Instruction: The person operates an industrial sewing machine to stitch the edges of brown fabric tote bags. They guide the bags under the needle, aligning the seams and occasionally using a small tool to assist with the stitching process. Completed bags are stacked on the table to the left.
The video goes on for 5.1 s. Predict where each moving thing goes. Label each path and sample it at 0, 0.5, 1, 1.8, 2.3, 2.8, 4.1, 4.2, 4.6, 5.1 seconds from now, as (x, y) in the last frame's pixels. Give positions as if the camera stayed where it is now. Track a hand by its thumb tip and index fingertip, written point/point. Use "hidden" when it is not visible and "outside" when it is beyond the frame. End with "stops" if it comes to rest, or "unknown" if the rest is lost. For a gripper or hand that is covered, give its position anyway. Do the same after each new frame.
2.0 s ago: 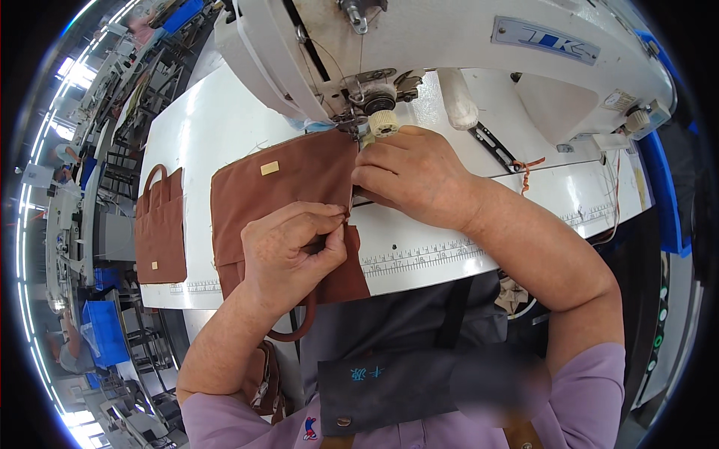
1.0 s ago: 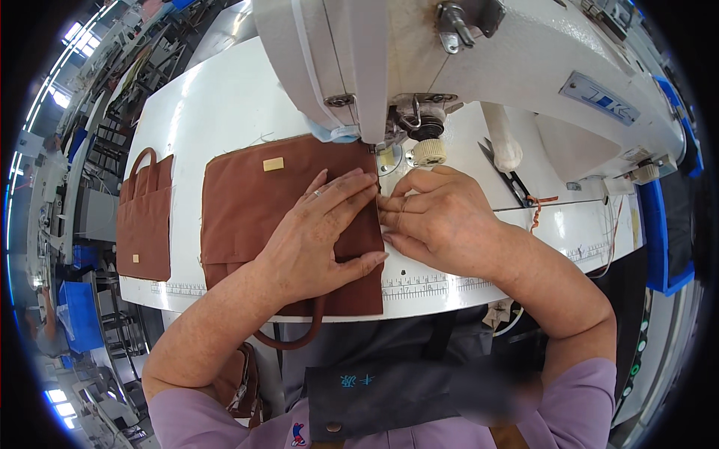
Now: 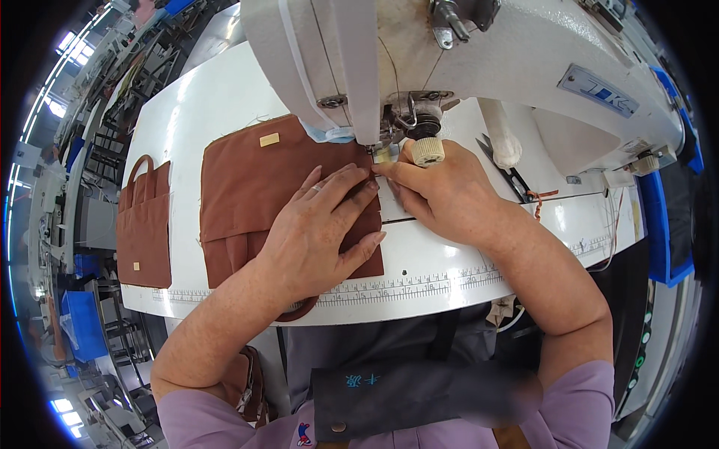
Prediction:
brown fabric tote bag: (290, 200) (288, 183) (287, 181) (287, 183) (288, 181) (287, 177) (271, 211) (272, 230) (271, 237) (231, 273)
left hand: (371, 235)/(371, 184) (361, 203)/(369, 166) (345, 190)/(361, 176) (355, 192)/(363, 179) (360, 216)/(366, 179) (364, 217)/(366, 174) (320, 278)/(334, 239) (310, 306)/(319, 267) (192, 318)/(192, 317) (183, 344)/(193, 331)
right hand: (398, 188)/(386, 174) (400, 182)/(393, 169) (394, 217)/(380, 206) (397, 210)/(387, 196) (401, 203)/(395, 189) (399, 198)/(391, 182) (400, 175)/(395, 160) (400, 172)/(394, 157) (403, 169)/(393, 153) (421, 154)/(406, 140)

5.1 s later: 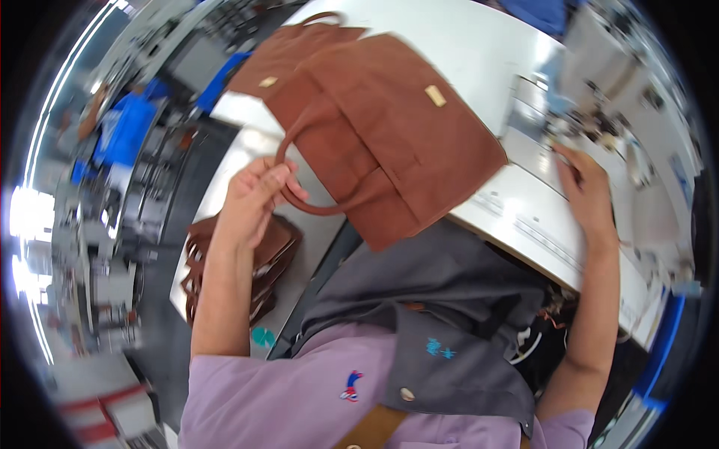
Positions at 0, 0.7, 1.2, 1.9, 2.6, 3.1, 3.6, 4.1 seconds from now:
brown fabric tote bag: (384, 137) (216, 219) (188, 177) (239, 227) (240, 236) (240, 236) hidden hidden
brown fabric tote bag: (286, 54) (286, 54) (286, 54) (286, 54) (286, 54) (297, 70) (437, 153) (440, 154)
left hand: (276, 166)/(289, 166) (174, 213)/(186, 210) (159, 172)/(167, 172) (212, 255)/(213, 253) (232, 137)/(227, 130) (352, 54)/(348, 37) (501, 194)/(511, 158) (503, 170)/(500, 158)
right hand: (562, 163)/(557, 147) (574, 159)/(567, 143) (576, 161)/(569, 145) (577, 162)/(571, 146) (571, 167)/(565, 152) (560, 170)/(556, 152) (547, 175)/(543, 156) (531, 184)/(524, 170)

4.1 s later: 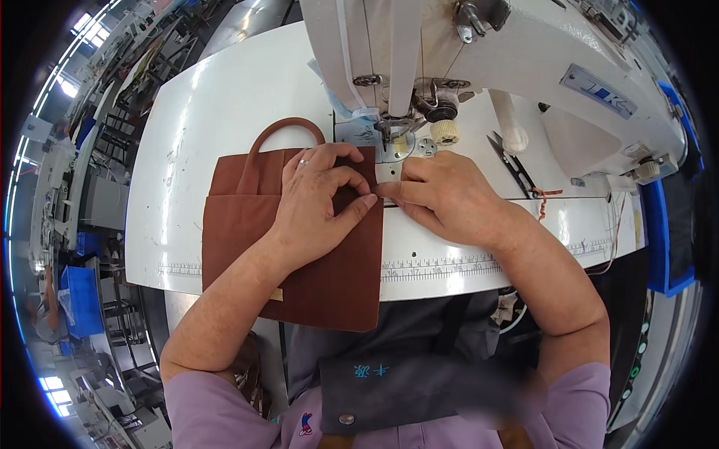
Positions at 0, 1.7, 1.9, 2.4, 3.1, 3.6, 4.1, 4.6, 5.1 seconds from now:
brown fabric tote bag: (294, 233) (298, 223) (303, 203) (305, 196) (303, 188) (302, 182) (303, 180) (304, 185) (306, 177)
left hand: (367, 205)/(356, 195) (368, 214)/(368, 182) (374, 181)/(370, 154) (378, 172)/(375, 145) (377, 165)/(377, 141) (378, 159)/(377, 136) (379, 156)/(376, 135) (375, 161)/(374, 137) (371, 144)/(366, 126)
right hand: (403, 202)/(387, 193) (408, 200)/(395, 186) (410, 181)/(403, 162) (415, 160)/(399, 147) (410, 165)/(399, 150) (412, 166)/(402, 145) (455, 95)/(441, 121) (441, 102)/(429, 127) (421, 140)/(424, 136)

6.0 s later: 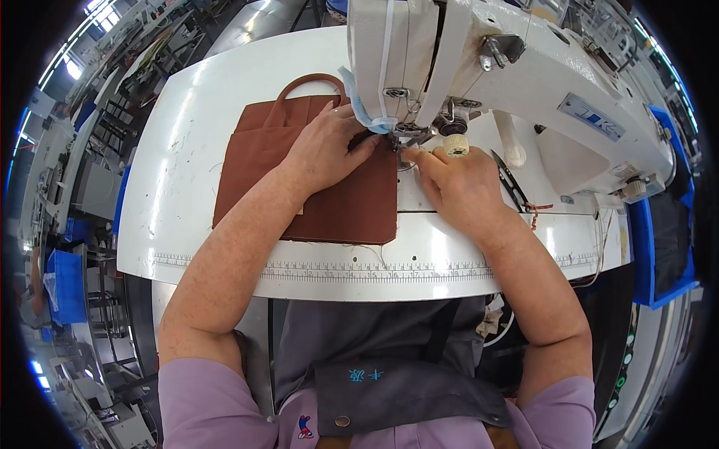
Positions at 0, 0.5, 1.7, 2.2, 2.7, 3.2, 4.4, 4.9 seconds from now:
left hand: (372, 140)/(374, 124) (372, 142)/(372, 125) (349, 182)/(362, 170) (339, 184)/(335, 201) (346, 194)/(367, 186) (375, 186)/(383, 149) (380, 211)/(384, 160) (379, 204)/(386, 162)
right hand: (421, 169)/(409, 155) (418, 180)/(409, 168) (407, 191)/(402, 174) (406, 187)/(400, 162) (401, 189)/(394, 167) (397, 196)/(396, 171) (405, 197)/(404, 176) (411, 198)/(405, 174)

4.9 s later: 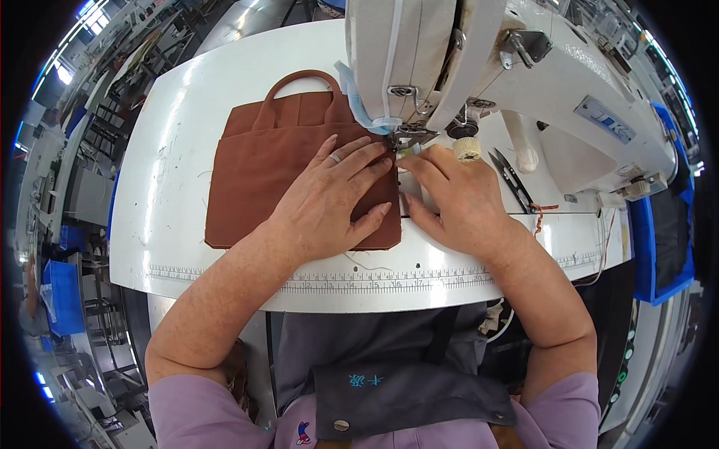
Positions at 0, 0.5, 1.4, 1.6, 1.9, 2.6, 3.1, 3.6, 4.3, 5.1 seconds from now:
brown fabric tote bag: (303, 174) (305, 174) (312, 159) (312, 158) (313, 157) (311, 158) (311, 158) (310, 158) (308, 155) (306, 151)
left hand: (379, 208)/(385, 163) (378, 204)/(384, 159) (374, 226)/(375, 215) (372, 218)/(378, 213) (370, 209)/(374, 202) (364, 219)/(377, 204) (360, 211)/(366, 203) (359, 214)/(365, 203) (362, 207)/(379, 194) (342, 218)/(384, 206)
right hand: (412, 200)/(405, 175) (412, 193)/(403, 164) (407, 207)/(404, 196) (409, 213)/(406, 202) (405, 211)/(405, 199) (412, 209)/(414, 191) (412, 212)/(415, 195) (405, 212)/(403, 201) (407, 206)/(410, 199) (404, 215)/(411, 211)

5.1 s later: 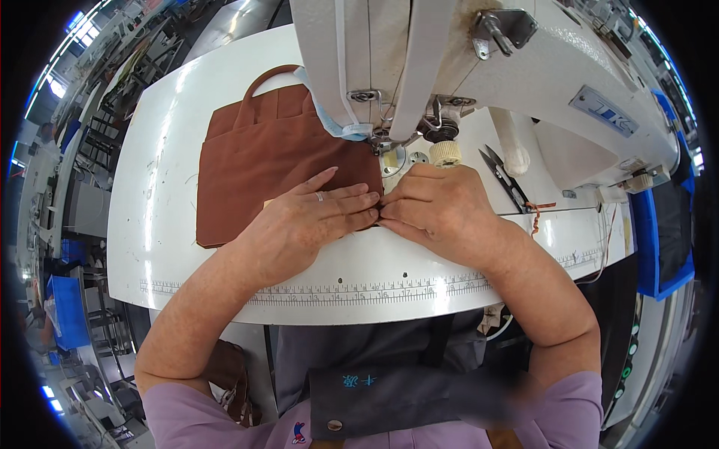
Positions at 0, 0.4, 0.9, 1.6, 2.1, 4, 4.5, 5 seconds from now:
brown fabric tote bag: (288, 159) (285, 151) (273, 125) (267, 195) (280, 229) (299, 250) (299, 241) (298, 244)
left hand: (328, 226)/(371, 212) (341, 206)/(372, 195) (325, 159)/(368, 151) (346, 201)/(359, 165) (362, 205)/(371, 169) (334, 316)/(339, 294) (346, 325)/(357, 302) (350, 320)/(356, 286)
right hand: (392, 220)/(399, 216) (398, 212)/(398, 200) (398, 191)/(396, 168) (396, 188)/(392, 165) (399, 185)/(388, 164) (389, 335)/(392, 318) (356, 325)/(361, 336) (358, 334)/(355, 345)

